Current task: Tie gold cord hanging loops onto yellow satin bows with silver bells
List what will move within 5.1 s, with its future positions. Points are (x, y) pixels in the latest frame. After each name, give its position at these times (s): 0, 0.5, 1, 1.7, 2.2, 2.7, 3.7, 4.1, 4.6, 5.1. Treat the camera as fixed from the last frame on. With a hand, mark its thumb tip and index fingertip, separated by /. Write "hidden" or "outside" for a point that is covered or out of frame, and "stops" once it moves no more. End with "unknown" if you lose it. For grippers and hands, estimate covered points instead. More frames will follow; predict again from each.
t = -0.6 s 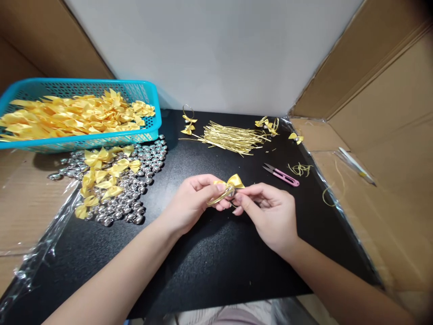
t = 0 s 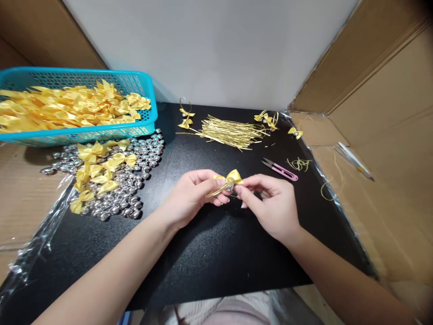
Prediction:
left hand: (231, 182)/(225, 190) (233, 185)/(225, 192) (233, 188)/(227, 193) (230, 186)/(226, 189) (231, 189)/(226, 193) (234, 192)/(227, 195) (237, 188)/(223, 194) (238, 187)/(225, 193) (237, 187)/(223, 194) (235, 184)/(226, 191)
right hand: (237, 188)/(234, 191) (235, 189)/(235, 192) (228, 192)/(234, 194) (237, 186)/(237, 189) stops

